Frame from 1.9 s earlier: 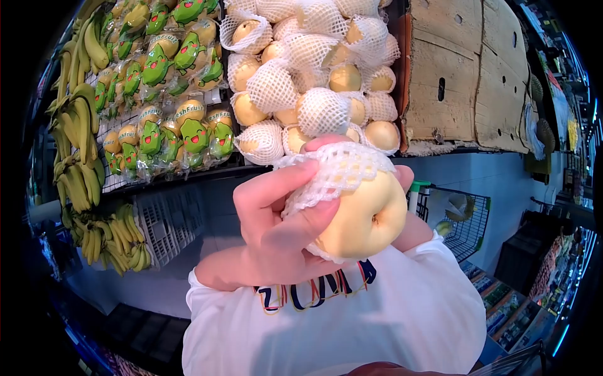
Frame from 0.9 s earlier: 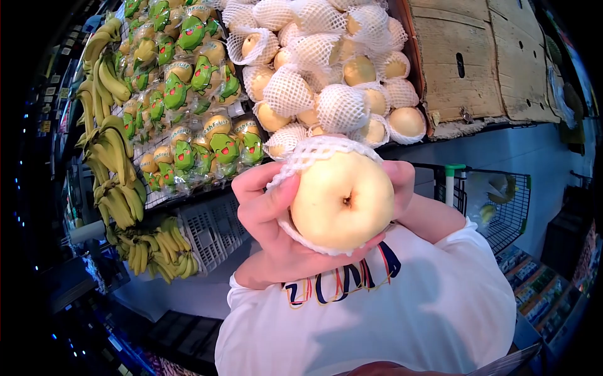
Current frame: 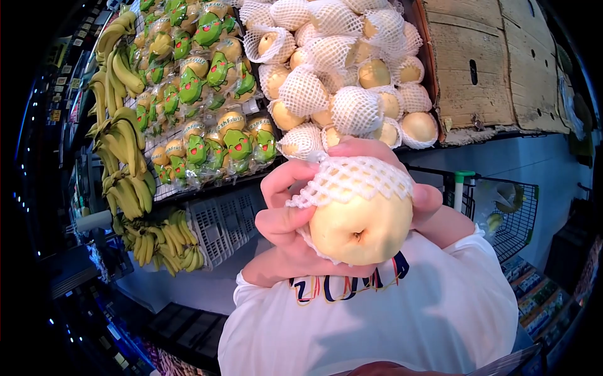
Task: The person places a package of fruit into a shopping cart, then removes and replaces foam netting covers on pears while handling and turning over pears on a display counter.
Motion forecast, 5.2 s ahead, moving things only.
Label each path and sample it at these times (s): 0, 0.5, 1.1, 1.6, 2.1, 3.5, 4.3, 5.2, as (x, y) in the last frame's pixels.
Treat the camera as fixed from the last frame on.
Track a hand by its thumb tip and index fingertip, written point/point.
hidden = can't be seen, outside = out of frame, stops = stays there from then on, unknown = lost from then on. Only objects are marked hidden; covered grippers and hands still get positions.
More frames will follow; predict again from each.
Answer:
pale yellow pear: (361, 216) (353, 216) (345, 203) (340, 200) (324, 174) (284, 165) (319, 148) (356, 167)
white foam net sleeve: (355, 179) (347, 176) (346, 160) (346, 159) (346, 146) (367, 152) (370, 162) (386, 142)
left hand: (381, 227)/(305, 203) (381, 252)/(298, 200) (373, 251)/(297, 179) (354, 236)/(303, 174) (357, 222)/(297, 135) (322, 202)/(293, 134) (272, 146)/(339, 124) (369, 204)/(333, 129)
right hand: (437, 195)/(331, 151) (429, 201)/(327, 141) (409, 195)/(333, 142) (400, 202)/(337, 132) (365, 190)/(342, 116) (406, 162)/(406, 103) (402, 164)/(386, 125) (383, 147)/(363, 122)

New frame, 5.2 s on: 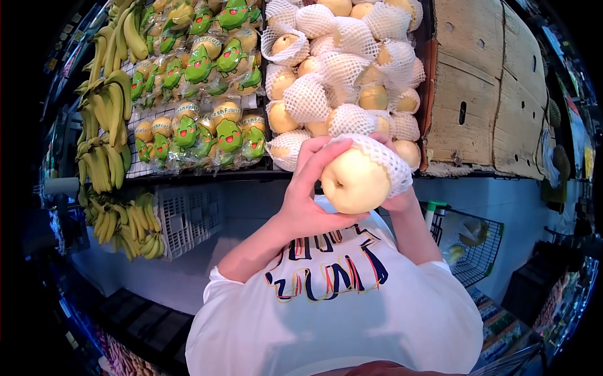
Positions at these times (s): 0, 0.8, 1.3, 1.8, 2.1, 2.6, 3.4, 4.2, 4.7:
pale yellow pear: (356, 180) (351, 167) (357, 173) (349, 175) (349, 176) (354, 168) (391, 147) (379, 162) (367, 180)
white foam net sleeve: (387, 162) (377, 154) (378, 153) (344, 147) (341, 141) (338, 159) (334, 186) (351, 211) hidden
left hand: (361, 215)/(347, 141) (370, 197)/(339, 132) (365, 196)/(349, 139) (368, 198)/(339, 145) (362, 194)/(341, 146) (357, 186)/(349, 136) (356, 178)/(340, 146) (376, 197)/(354, 131) (372, 220)/(350, 126)
right hand: (383, 166)/(368, 140) (391, 174)/(364, 134) (357, 203)/(361, 132) (334, 206)/(354, 160) (331, 203)/(351, 143) (336, 196)/(352, 134) (430, 137)/(379, 118) (410, 149)/(368, 135) (362, 221)/(366, 146)

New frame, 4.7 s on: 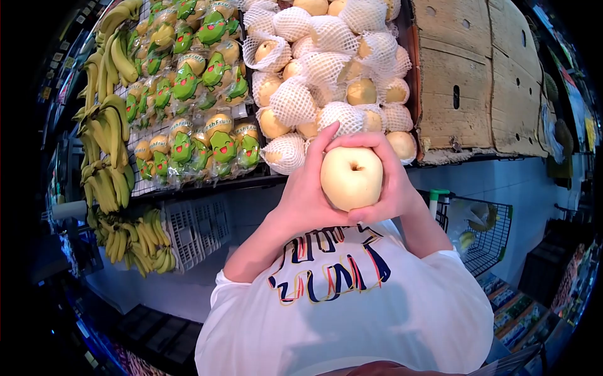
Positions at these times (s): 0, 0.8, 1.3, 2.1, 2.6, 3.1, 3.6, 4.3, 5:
pale yellow pear: (351, 177) (342, 172) (339, 176) (345, 188) (352, 193) (338, 184) (334, 174) (356, 155) (370, 134)
white foam net sleeve: hidden hidden hidden hidden hidden (354, 217) (339, 223) (328, 179) (326, 197)
left hand: (363, 216)/(331, 125) (354, 191)/(332, 139) (356, 207)/(332, 142) (360, 224)/(327, 157) (351, 227)/(338, 138) (344, 225)/(326, 124) (335, 211)/(326, 123) (353, 189)/(311, 118) (341, 171)/(332, 142)
right hand: (349, 218)/(346, 142) (323, 206)/(344, 137) (336, 208)/(339, 142) (366, 171)/(348, 162) (350, 180)/(354, 169) (355, 167)/(328, 151) (333, 206)/(342, 140) (373, 146)/(343, 130) (395, 117)/(351, 119)

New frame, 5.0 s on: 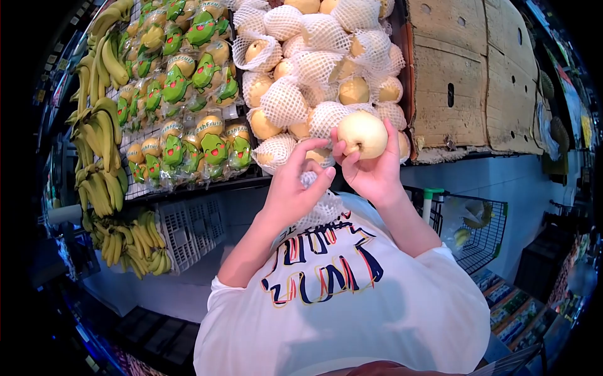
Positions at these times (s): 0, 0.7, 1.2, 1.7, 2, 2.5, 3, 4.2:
pale yellow pear: (362, 135) (344, 156) (338, 159) (338, 159) (343, 148) (336, 152) (342, 151) (321, 149)
white foam net sleeve: (318, 200) (307, 155) (302, 149) (305, 146) (312, 154) (313, 140) (318, 141) (334, 126)
left hand: (332, 174)/(323, 144) (310, 175)/(302, 120) (302, 162)/(292, 120) (303, 149)/(302, 122) (311, 149)/(310, 129) (315, 146)/(314, 127) (333, 170)/(330, 135) (313, 161)/(314, 128)
right hand: (388, 118)/(343, 120) (371, 141)/(329, 131) (344, 179)/(328, 135) (342, 177)/(333, 137) (340, 165)/(341, 130) (321, 179)/(340, 128) (321, 168)/(348, 124) (352, 134)/(354, 134)

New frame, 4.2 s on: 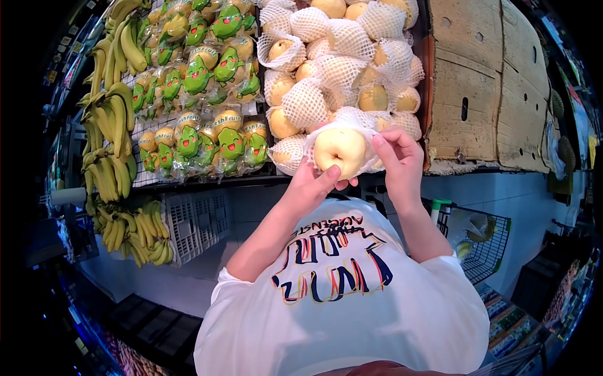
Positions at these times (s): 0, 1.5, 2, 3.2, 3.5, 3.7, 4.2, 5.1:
pale yellow pear: (339, 152) (372, 150) (340, 159) (352, 132) stops
white foam net sleeve: (353, 132) (373, 172) (345, 164) (351, 132) stops
pear in white foam netting: (356, 11) (356, 11) (356, 11) outside outside outside outside outside
left hand: (336, 164)/(336, 132) (288, 138)/(331, 135) (329, 160)/(338, 145) (355, 10)/outside (344, 12)/outside (347, 4)/outside (326, 0)/outside (309, 78)/(312, 45)
right hand: (374, 141)/(375, 141) (396, 173)/(376, 126) (345, 167)/(349, 138) (440, 190)/(445, 183) (435, 193)/(439, 182) (434, 194)/(436, 184) (438, 176)/(442, 188) (372, 36)/(382, 6)

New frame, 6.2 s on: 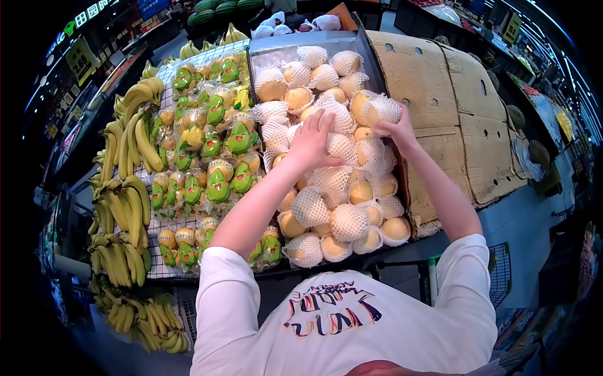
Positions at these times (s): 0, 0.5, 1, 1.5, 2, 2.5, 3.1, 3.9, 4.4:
yellow pear with a brown blemish: (377, 112) (346, 185) (280, 240) (244, 259) (248, 263) (256, 259) (298, 229) (273, 253) (242, 261)
white foam net sleeve: (383, 111) (327, 183) (297, 230) (227, 259) (232, 255) (238, 253) (244, 272) (252, 279) (255, 300)
left hand: (340, 161)/(332, 113) (312, 222)/(291, 180) (253, 243)/(285, 236) (229, 270)/(234, 244) (226, 276)/(233, 246) (238, 274)/(235, 246) (227, 281)/(237, 263) (272, 287)/(241, 241) (230, 274)/(243, 241)
right hand: (376, 122)/(391, 104) (365, 174)/(332, 174) (298, 234)/(291, 224) (252, 279)/(238, 255) (246, 282)/(237, 243) (255, 282)/(255, 235) (315, 208)/(274, 224) (284, 228)/(254, 241) (288, 220)/(270, 240)

